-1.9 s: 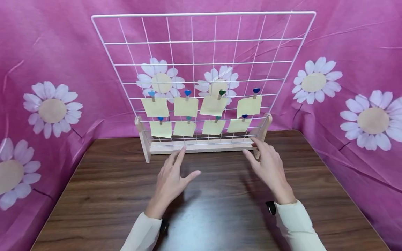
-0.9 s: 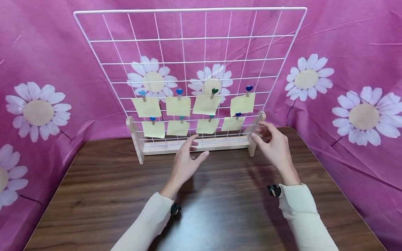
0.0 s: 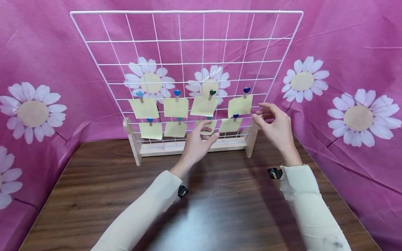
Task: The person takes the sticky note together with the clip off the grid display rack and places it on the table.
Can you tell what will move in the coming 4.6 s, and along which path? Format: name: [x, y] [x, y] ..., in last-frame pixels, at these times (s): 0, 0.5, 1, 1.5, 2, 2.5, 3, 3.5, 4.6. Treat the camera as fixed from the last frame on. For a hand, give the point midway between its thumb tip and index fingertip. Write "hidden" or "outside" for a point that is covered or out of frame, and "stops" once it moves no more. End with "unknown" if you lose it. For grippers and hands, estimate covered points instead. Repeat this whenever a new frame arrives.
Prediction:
left hand: [220, 128] [225, 120] [230, 113] [233, 110] [234, 106] [236, 107] [234, 108] [232, 110] [226, 110]
right hand: [261, 109] [262, 97] [257, 89] [251, 84] [249, 86] stops

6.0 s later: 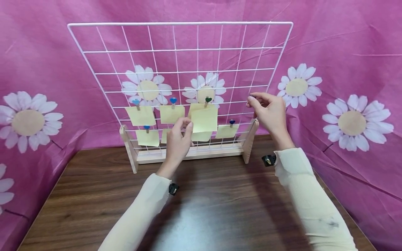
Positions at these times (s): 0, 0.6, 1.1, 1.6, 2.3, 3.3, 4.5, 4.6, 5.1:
yellow sticky note: [204, 120] [190, 123] [175, 130] [163, 136] [144, 144] [124, 162] [112, 174] stops
dark blue heart clip: [249, 101] [248, 109] [249, 114] [251, 121] [252, 137] [255, 154] [257, 159] stops
left hand: [196, 123] [182, 128] [167, 135] [155, 143] [136, 151] [115, 170] [103, 181] [104, 181] [107, 182]
right hand: [254, 95] [254, 102] [255, 110] [259, 117] [261, 134] [265, 151] [265, 159] stops

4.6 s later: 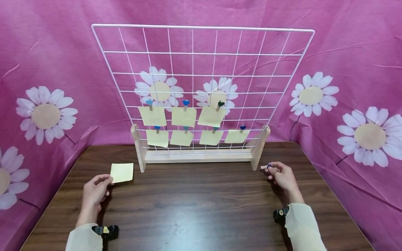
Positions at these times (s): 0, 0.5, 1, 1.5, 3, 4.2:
left hand: [113, 179] [115, 180] [115, 182] [115, 183] [125, 171] [159, 152]
right hand: [274, 168] [273, 170] [274, 171] [274, 172] [268, 153] [260, 133]

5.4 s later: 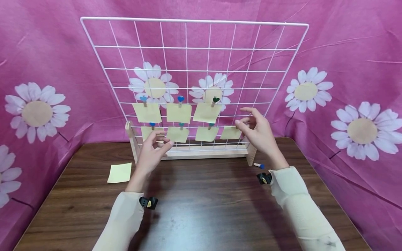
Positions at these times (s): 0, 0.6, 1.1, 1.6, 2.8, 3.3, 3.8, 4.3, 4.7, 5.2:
left hand: [173, 137] [188, 128] [193, 121] [195, 118] [201, 119] [202, 121] [202, 119] [202, 120] stops
right hand: [242, 116] [233, 107] [225, 101] [222, 94] [217, 97] [217, 98] [217, 99] [216, 99] [217, 99] [220, 97]

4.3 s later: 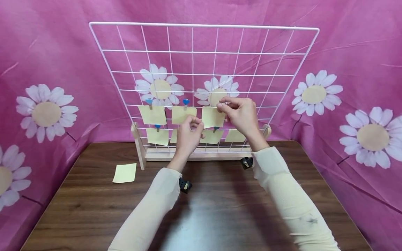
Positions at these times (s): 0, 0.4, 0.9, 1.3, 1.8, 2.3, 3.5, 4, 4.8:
yellow sticky note: [213, 117] [212, 117] [212, 117] [211, 119] [206, 120] [201, 122] [184, 129] [176, 133] [165, 138]
dark green heart clip: [220, 108] [221, 108] [222, 107] [225, 108] [229, 108] [230, 111] [239, 120] [243, 126] [250, 133]
left hand: [207, 123] [205, 123] [203, 123] [203, 125] [198, 127] [192, 129] [175, 136] [167, 142] [156, 147]
right hand: [222, 103] [222, 103] [225, 101] [230, 99] [234, 101] [236, 104] [247, 115] [251, 122] [258, 130]

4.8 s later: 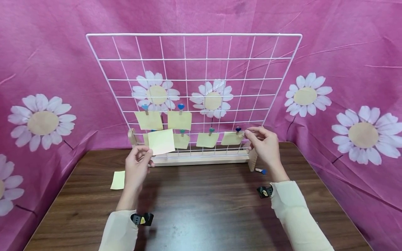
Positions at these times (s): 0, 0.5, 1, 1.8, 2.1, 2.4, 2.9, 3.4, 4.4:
yellow sticky note: [161, 142] [155, 146] [147, 151] [140, 161] [137, 164] [134, 167] [128, 171] [126, 175] [126, 182]
dark green heart clip: [244, 135] [247, 139] [250, 145] [255, 153] [257, 156] [258, 158] [259, 162] [260, 166] [260, 170]
left hand: [153, 151] [146, 155] [139, 161] [132, 172] [129, 175] [127, 178] [121, 182] [118, 187] [116, 192]
right hand: [251, 131] [255, 135] [259, 143] [264, 152] [266, 155] [267, 157] [269, 161] [270, 167] [269, 176]

